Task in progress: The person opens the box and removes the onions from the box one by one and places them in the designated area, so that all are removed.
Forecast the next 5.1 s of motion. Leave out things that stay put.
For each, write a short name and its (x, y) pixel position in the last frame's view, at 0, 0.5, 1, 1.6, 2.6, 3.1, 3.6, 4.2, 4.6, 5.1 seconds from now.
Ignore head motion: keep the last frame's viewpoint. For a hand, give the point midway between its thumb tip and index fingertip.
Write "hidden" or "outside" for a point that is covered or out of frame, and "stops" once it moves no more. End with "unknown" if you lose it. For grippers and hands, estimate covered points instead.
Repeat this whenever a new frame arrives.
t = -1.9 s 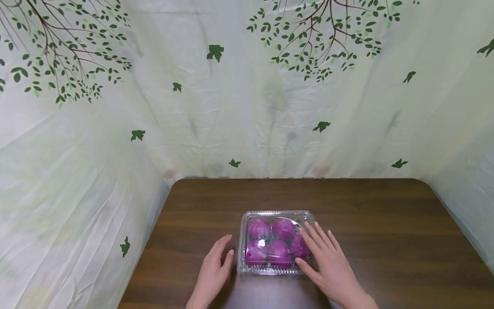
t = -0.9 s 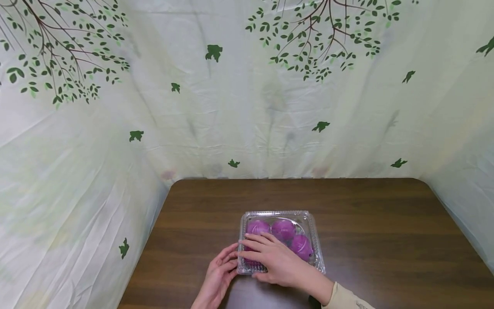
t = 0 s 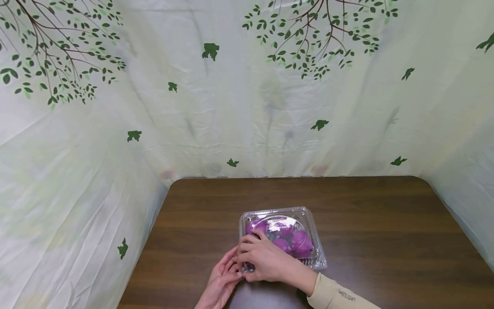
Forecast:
left hand: (234, 259) (233, 261) (234, 259) (234, 260) (238, 258) (237, 259) (241, 259) (245, 252) (247, 246) (249, 245)
right hand: (234, 271) (234, 272) (231, 271) (229, 270) (239, 269) (273, 261) (290, 259) (294, 255) stops

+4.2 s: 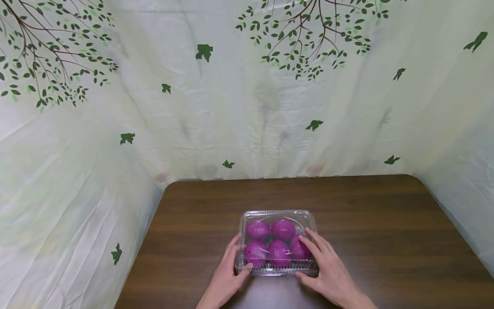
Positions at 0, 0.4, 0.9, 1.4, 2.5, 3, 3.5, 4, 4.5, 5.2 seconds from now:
clear plastic clamshell box: (279, 243) (279, 243) (279, 242) (278, 241) (278, 240) (278, 239) (277, 235) (277, 230) stops
right hand: (290, 255) (291, 255) (291, 255) (295, 253) (302, 250) (303, 227) (305, 189) (299, 179) (298, 192) (295, 203)

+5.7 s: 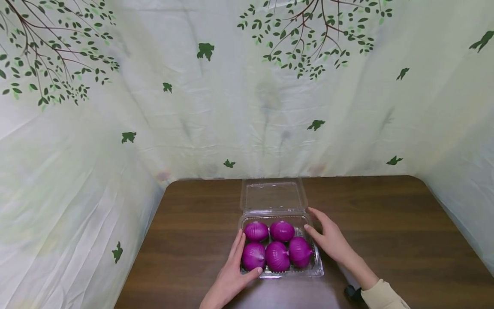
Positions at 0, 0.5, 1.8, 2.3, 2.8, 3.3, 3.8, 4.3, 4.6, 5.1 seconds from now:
purple onion: (299, 251) (299, 251) (299, 246) (300, 240) (314, 235) (331, 230) stops
right hand: (299, 217) (292, 240) (287, 247) (289, 241) (301, 237) (317, 230) (321, 228) (321, 223) (321, 224) (324, 227)

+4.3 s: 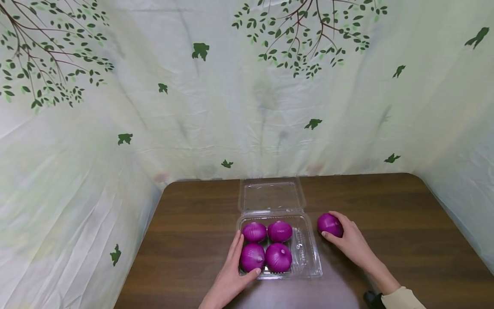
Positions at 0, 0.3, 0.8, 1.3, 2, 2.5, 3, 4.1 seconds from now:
right hand: (319, 222) (319, 223) (322, 226) (320, 228) (299, 233) (282, 234) (275, 233) (271, 231)

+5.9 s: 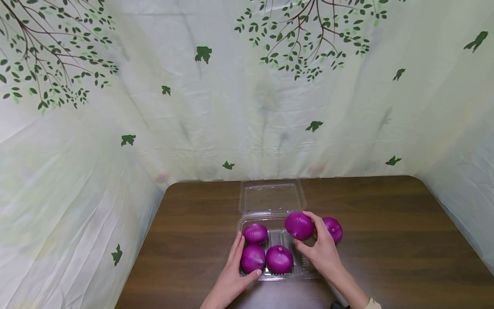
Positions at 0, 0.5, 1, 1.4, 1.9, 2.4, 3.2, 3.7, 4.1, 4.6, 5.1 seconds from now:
purple onion: (299, 226) (312, 230) (327, 232) (340, 235) (357, 233) (363, 233) (358, 228) stops
right hand: (291, 227) (304, 231) (318, 234) (330, 235) (346, 232) (353, 229) (350, 223) (350, 227) (352, 228) (342, 231) (313, 239)

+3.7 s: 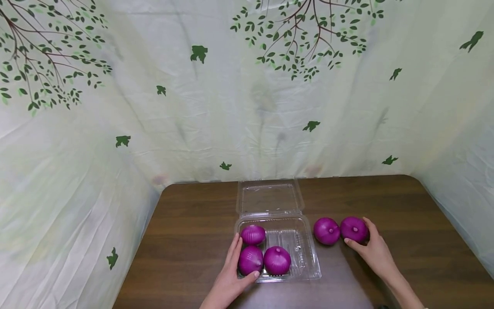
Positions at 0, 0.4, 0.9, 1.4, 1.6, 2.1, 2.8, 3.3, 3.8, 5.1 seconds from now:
purple onion: (277, 261) (277, 261) (277, 261) (277, 261) (277, 261) (277, 261) (277, 260) (277, 260) (277, 254) (336, 235)
right hand: (347, 227) (349, 228) (340, 231) (311, 240) (299, 245) (276, 253) (264, 255) (263, 257) (266, 250) (330, 230)

